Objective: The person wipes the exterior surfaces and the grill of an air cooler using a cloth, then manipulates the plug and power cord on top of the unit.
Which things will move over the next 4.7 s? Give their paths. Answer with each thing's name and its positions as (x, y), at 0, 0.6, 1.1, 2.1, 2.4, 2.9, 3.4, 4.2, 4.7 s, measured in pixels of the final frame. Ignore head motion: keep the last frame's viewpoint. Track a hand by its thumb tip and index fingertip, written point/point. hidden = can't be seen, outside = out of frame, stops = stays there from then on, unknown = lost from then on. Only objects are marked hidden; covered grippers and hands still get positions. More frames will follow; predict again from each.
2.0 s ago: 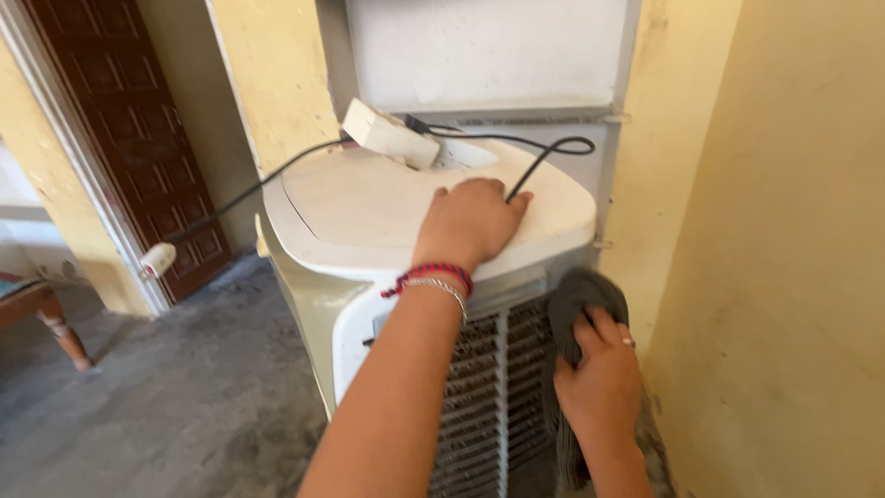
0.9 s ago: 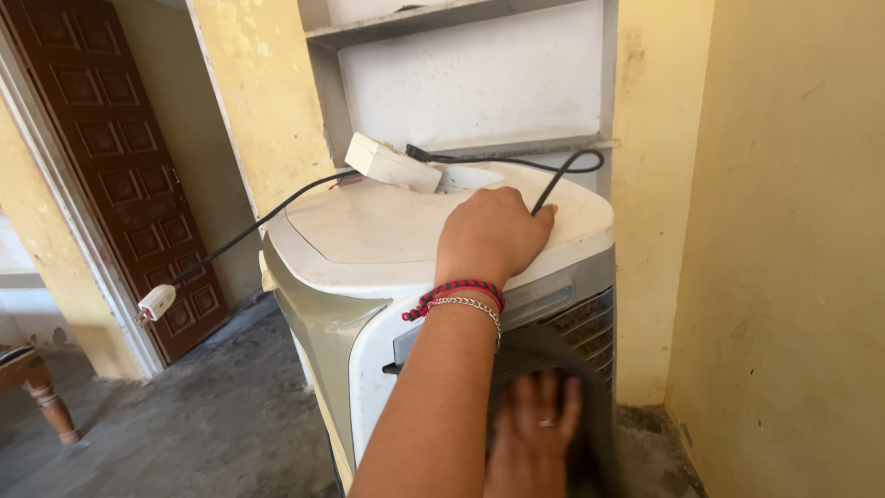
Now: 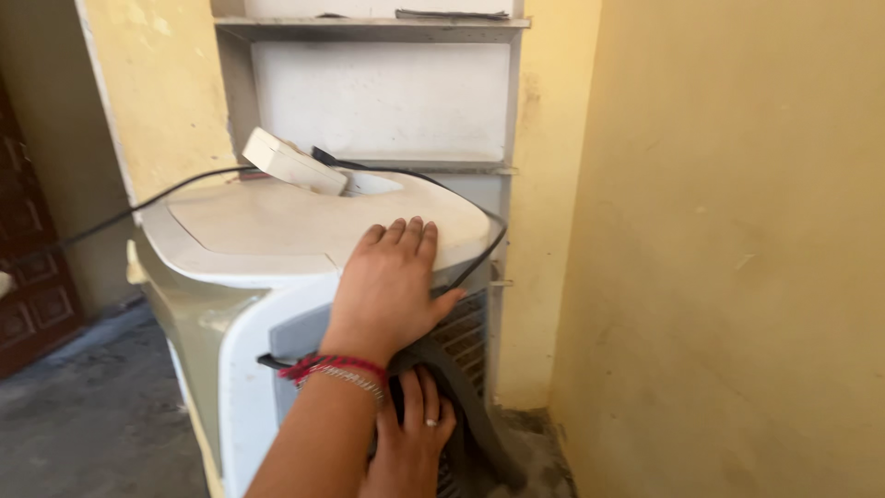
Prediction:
dark grey-green cloth: (456, 390) (416, 402) (465, 392) (483, 423) (423, 459) (421, 472) (415, 492) (427, 477) (443, 468)
black power cord with white plug: (495, 242) (483, 332) (480, 336) (448, 379) (450, 377) (448, 385) stops
left hand: (459, 290)/(427, 220) (355, 368)/(395, 312) (369, 378)/(389, 318) (348, 386)/(367, 344) (357, 394)/(365, 349) stops
right hand: (355, 422)/(387, 379) (347, 470)/(366, 421) (406, 442)/(416, 406) (432, 471)/(446, 437) outside/(387, 478) outside outside outside/(378, 487) outside/(441, 481)

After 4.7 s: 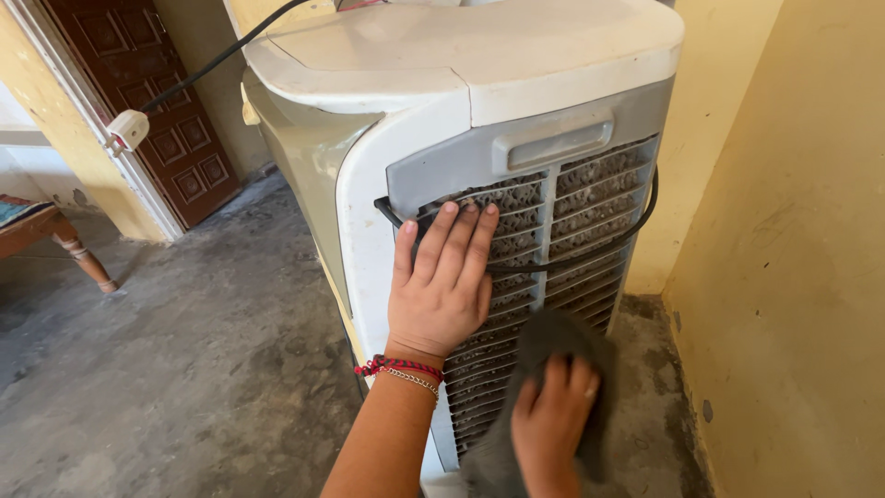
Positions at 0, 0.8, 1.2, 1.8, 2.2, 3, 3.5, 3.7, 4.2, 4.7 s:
dark grey-green cloth: (553, 346) (620, 335) (611, 318) (597, 431) (630, 308) (599, 409) (581, 412) (580, 416) (697, 269) (636, 280)
right hand: (531, 381)/(551, 358) (592, 378)/(589, 355) (599, 367)/(603, 332) (596, 394)/(582, 346) (639, 340)/(637, 309) (597, 359)/(583, 314) (610, 392)/(579, 374) (634, 369)/(604, 343) (635, 313)/(633, 288) (615, 319)/(618, 301)

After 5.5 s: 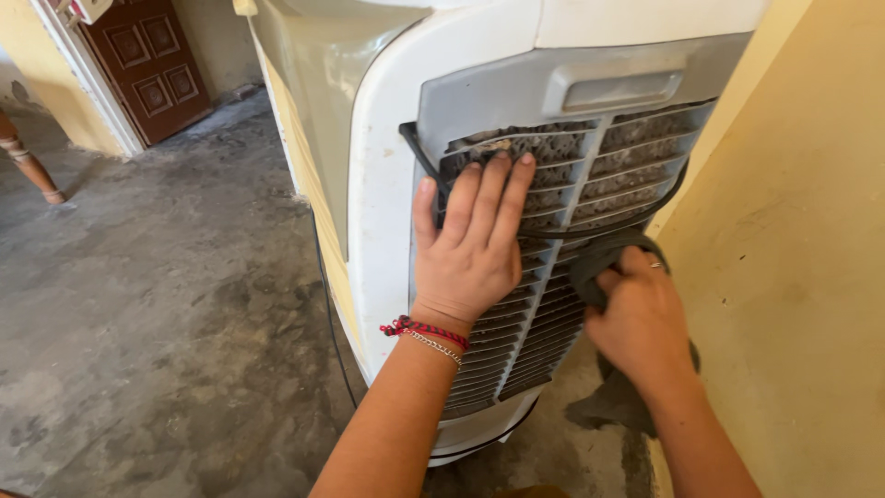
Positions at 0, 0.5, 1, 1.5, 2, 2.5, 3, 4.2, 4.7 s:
dark grey-green cloth: (608, 263) (593, 273) (623, 381) (675, 246) (654, 292) (632, 258) (604, 264) (552, 414) (407, 362)
black power cord with white plug: (602, 231) (625, 233) (631, 237) (617, 232) (599, 231) (583, 229) (631, 228) (600, 244) (600, 244)
left hand: (498, 219)/(519, 156) (505, 221)/(526, 154) (512, 227)/(541, 157) (509, 223)/(531, 156) (501, 223)/(522, 160) (498, 223)/(521, 159) (509, 225)/(535, 159) (481, 383)/(507, 376) (503, 382)/(498, 357)
right hand: (597, 311)/(599, 283) (586, 323)/(583, 291) (665, 305)/(652, 283) (668, 290)/(678, 274) (655, 279)/(665, 257) (627, 280)/(636, 267) (600, 306)/(614, 286) (601, 433)/(573, 374) (661, 305)/(652, 257)

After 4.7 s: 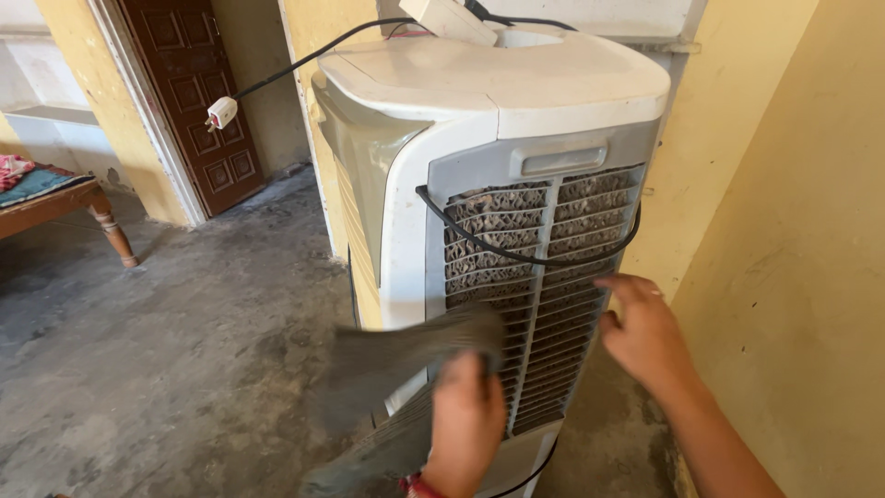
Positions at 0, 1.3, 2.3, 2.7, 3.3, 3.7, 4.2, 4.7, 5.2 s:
dark grey-green cloth: (415, 362) (462, 375) (546, 363) (516, 367) (458, 402) (492, 387) (534, 376) (479, 399) (500, 404)
left hand: (488, 379)/(484, 359) (420, 334)/(462, 328) (505, 335)/(550, 321) (472, 337)/(523, 329) (416, 367)/(454, 354) (477, 356)/(476, 341) (543, 377)/(537, 350) (466, 406)/(465, 379) (504, 404)/(502, 374)
right hand: (610, 319)/(599, 282) (596, 319)/(588, 281) (570, 306)/(588, 278) (593, 314)/(588, 279) (585, 319)/(586, 280) (581, 318)/(590, 279) (579, 315)/(589, 277) (585, 321)/(586, 280) (581, 325)/(587, 282)

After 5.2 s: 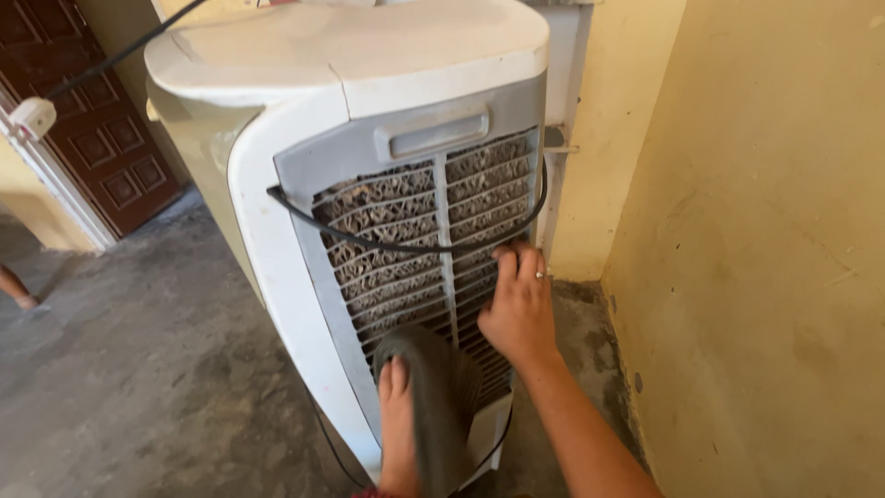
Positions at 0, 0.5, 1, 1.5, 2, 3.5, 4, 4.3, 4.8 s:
dark grey-green cloth: (436, 394) (448, 388) (441, 395) (476, 412) (483, 384) (451, 374) (439, 399) (434, 374) (456, 379)
left hand: (440, 393)/(434, 362) (419, 384)/(421, 352) (406, 395)/(408, 377) (405, 419)/(415, 396) (391, 375)/(393, 367) (375, 383)/(391, 344) stops
right hand: (501, 300)/(500, 254) (503, 304)/(497, 256) (472, 342)/(482, 312) (495, 377)/(498, 363) (440, 391)/(444, 369) (449, 409)/(445, 386) (398, 437)/(391, 431) (404, 416)/(403, 401) (443, 416)/(441, 393)

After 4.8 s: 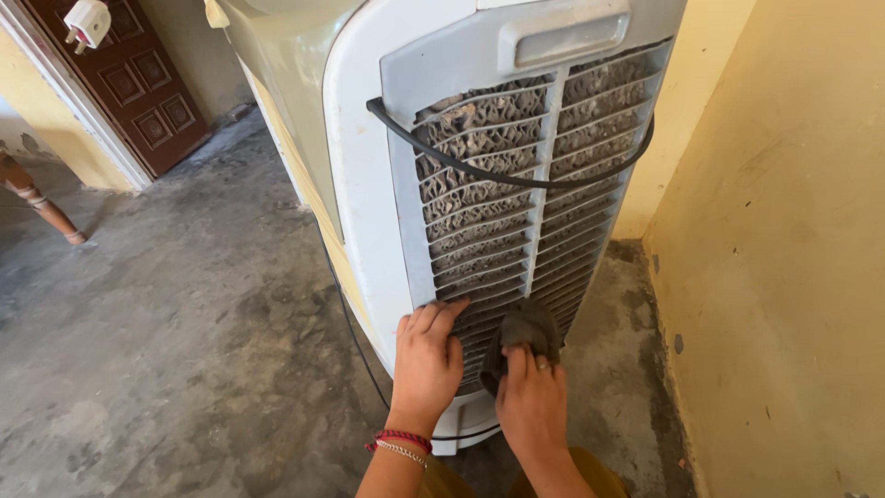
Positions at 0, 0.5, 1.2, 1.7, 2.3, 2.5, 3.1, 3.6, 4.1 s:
dark grey-green cloth: (526, 336) (522, 331) (497, 339) (526, 340) (518, 347) (499, 370) (513, 346) (518, 352) (504, 359)
right hand: (511, 373)/(509, 349) (493, 364)/(491, 345) (476, 366)/(476, 360) (520, 366)/(520, 355) (479, 371)/(482, 365) (439, 400)/(445, 401) (530, 364)/(525, 357) (518, 378)/(514, 366) (467, 388)/(469, 388)

